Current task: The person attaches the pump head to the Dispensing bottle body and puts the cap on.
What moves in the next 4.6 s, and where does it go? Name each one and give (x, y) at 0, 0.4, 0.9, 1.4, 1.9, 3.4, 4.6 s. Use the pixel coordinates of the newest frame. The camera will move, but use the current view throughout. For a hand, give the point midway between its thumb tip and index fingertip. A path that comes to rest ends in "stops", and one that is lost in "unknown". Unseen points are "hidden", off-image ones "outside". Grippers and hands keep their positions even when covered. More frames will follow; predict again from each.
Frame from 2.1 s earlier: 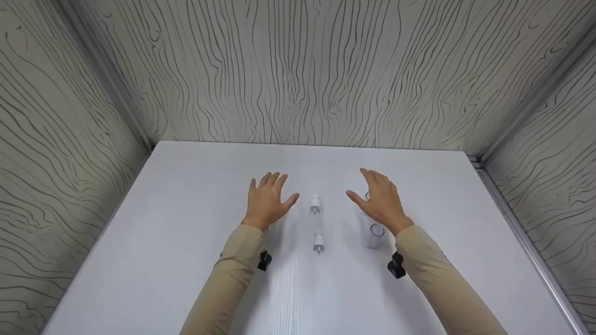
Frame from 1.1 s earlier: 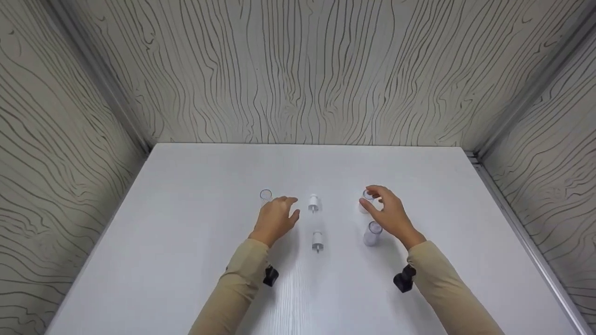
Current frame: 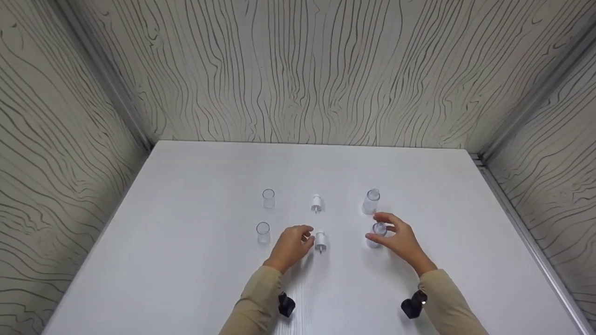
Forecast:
white pump head: (320, 241) (320, 241) (320, 241) (319, 238) (319, 238) (320, 235) (313, 226)
clear dispensing bottle body: (377, 234) (377, 234) (377, 234) (377, 234) (377, 235) (369, 233) (345, 232)
right hand: (377, 233) (378, 240) (381, 244) (381, 245) (381, 244) (374, 242) (350, 241)

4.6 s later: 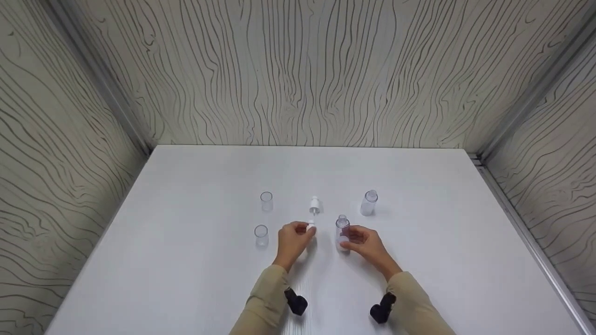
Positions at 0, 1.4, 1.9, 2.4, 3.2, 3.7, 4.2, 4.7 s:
white pump head: (311, 228) (305, 213) (309, 208) (312, 207) (315, 209) (320, 215) (320, 215) hidden
clear dispensing bottle body: (343, 234) (329, 235) stops
left hand: (320, 236) (314, 222) (317, 220) (320, 217) (324, 219) (327, 224) (329, 224) unknown
right hand: (348, 243) (336, 245) stops

